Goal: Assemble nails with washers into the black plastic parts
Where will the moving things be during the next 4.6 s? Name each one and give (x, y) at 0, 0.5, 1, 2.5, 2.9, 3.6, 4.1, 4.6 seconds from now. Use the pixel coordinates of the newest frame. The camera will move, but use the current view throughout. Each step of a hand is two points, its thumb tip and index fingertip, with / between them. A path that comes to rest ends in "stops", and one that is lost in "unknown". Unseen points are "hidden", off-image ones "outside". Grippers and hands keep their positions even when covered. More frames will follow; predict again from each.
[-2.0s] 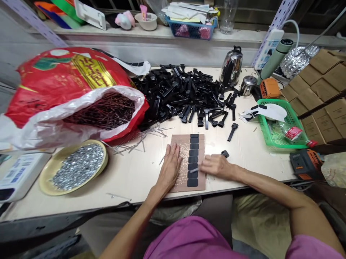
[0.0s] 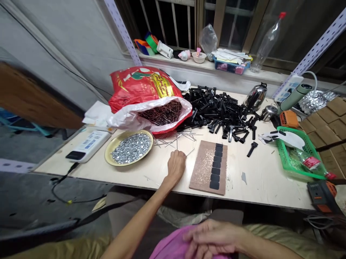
bunch of black plastic parts: hidden hidden hidden (191, 135) (187, 133) (178, 136) (144, 161) (141, 161)
left hand: (183, 156)/(184, 158) (170, 151)/(172, 146) (195, 133)/(198, 129) (196, 133)/(195, 130) (195, 129)/(193, 128) (186, 132)/(187, 131) (155, 156)/(155, 155) (151, 157)/(147, 155)
right hand: (192, 226)/(185, 236) (204, 124)/(201, 124) (200, 130)/(198, 128) (221, 128)/(220, 126) (199, 127)/(195, 126) (189, 139)/(188, 139) (160, 138)/(158, 137) (159, 147)/(154, 141)

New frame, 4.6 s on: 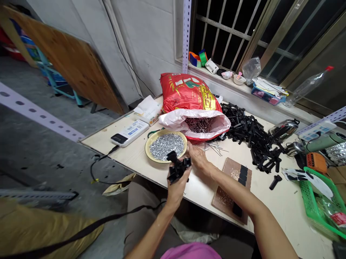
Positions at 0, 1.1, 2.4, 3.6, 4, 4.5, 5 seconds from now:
bunch of black plastic parts: (178, 167) (198, 162) (201, 165) (179, 156) (199, 162) (203, 163) (194, 158)
left hand: (189, 166)/(183, 162) (205, 167)/(200, 160) (207, 169)/(204, 160) (193, 157)/(185, 149) (206, 166)/(203, 158) (209, 169)/(206, 161) (204, 162)/(198, 155)
right hand: (189, 155)/(186, 148) (219, 159)/(216, 158) (213, 157)/(205, 148) (202, 174)/(198, 174) (229, 152)/(226, 153) (213, 160)/(215, 163) (210, 157)/(210, 159)

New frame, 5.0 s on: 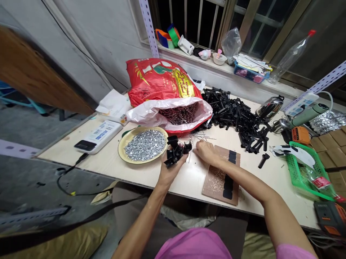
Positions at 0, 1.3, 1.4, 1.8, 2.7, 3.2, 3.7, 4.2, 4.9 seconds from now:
bunch of black plastic parts: (176, 152) (187, 150) (185, 149) (194, 149) (187, 147) (193, 145) (199, 143) (203, 136) (198, 139)
left hand: (187, 153)/(181, 147) (194, 155)/(190, 147) (193, 153)/(189, 147) (200, 156)/(196, 148) (194, 151)/(189, 146) (196, 152)/(195, 145) (205, 150)/(201, 145) (206, 140)/(201, 137) (200, 134)/(195, 130)
right hand: (197, 147)/(198, 149) (213, 137)/(211, 138) (216, 134)/(211, 132) (203, 137)/(205, 126) (209, 143)/(206, 143) (207, 139)/(204, 141) (205, 136)/(204, 123) (203, 137)/(199, 137) (199, 146)/(198, 141)

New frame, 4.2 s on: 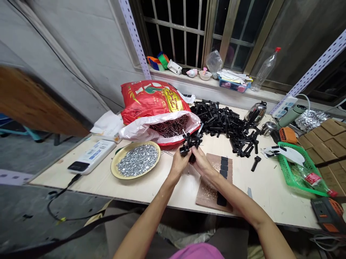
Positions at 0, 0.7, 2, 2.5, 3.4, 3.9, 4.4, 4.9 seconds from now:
bunch of black plastic parts: (190, 145) (185, 147) (191, 148) (186, 153) (190, 155) stops
black plastic part with nail: hidden hidden hidden hidden hidden (187, 154) (180, 158) (188, 159)
left hand: (194, 148)/(190, 146) (186, 143)/(183, 139) (194, 152)/(190, 148) (194, 152)/(191, 151) (166, 154)/(167, 152) (139, 159)/(144, 160) (163, 153)/(162, 154) (174, 154)/(172, 157)
right hand: (190, 145)/(188, 146) (188, 154)/(187, 149) (192, 143)/(188, 146) (183, 154)/(181, 155) (184, 173)/(186, 175) (183, 155)/(178, 156) (174, 160)/(164, 156) (185, 160)/(176, 157)

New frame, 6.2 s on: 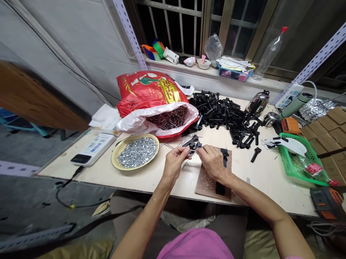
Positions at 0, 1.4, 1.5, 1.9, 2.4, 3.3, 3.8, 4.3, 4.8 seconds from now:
black plastic part with nail: (207, 154) (235, 167) (237, 165) (240, 155) (238, 154) (240, 170) (240, 168) (212, 225) hidden
left hand: (192, 148)/(189, 149) (220, 160)/(215, 161) (221, 161)/(216, 158) (212, 165)/(213, 156) (210, 165)/(211, 156) unknown
right hand: (197, 152)/(196, 154) (224, 163)/(221, 163) (227, 160)/(224, 160) (232, 152)/(230, 153) (231, 149)/(230, 155) (231, 168)/(228, 169) (230, 164)/(228, 166) (201, 207)/(201, 215) (199, 190)/(184, 188)

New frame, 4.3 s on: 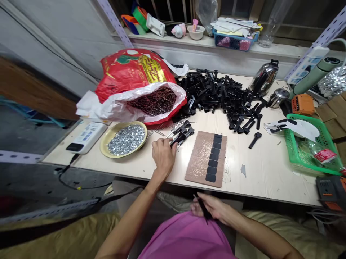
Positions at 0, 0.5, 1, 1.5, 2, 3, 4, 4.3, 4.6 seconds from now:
black plastic part with nail: hidden (182, 142) (169, 144) (161, 134) (162, 135) (187, 140) (192, 142) (195, 142) (198, 144)
left hand: (176, 143)/(172, 141) (175, 151)/(176, 151) (131, 138)/(136, 140) (130, 134)/(132, 137) (126, 127)/(134, 131) (167, 134)/(167, 135) (174, 135)/(173, 137) (178, 136)/(176, 138) (181, 137)/(180, 138)
right hand: (195, 192)/(194, 199) (180, 178)/(162, 177) (161, 146)/(160, 147) (151, 132)/(151, 133) (153, 133)/(153, 134) (177, 137)/(179, 137) (181, 140)/(183, 139) (184, 140)/(187, 139) (189, 140)/(191, 142)

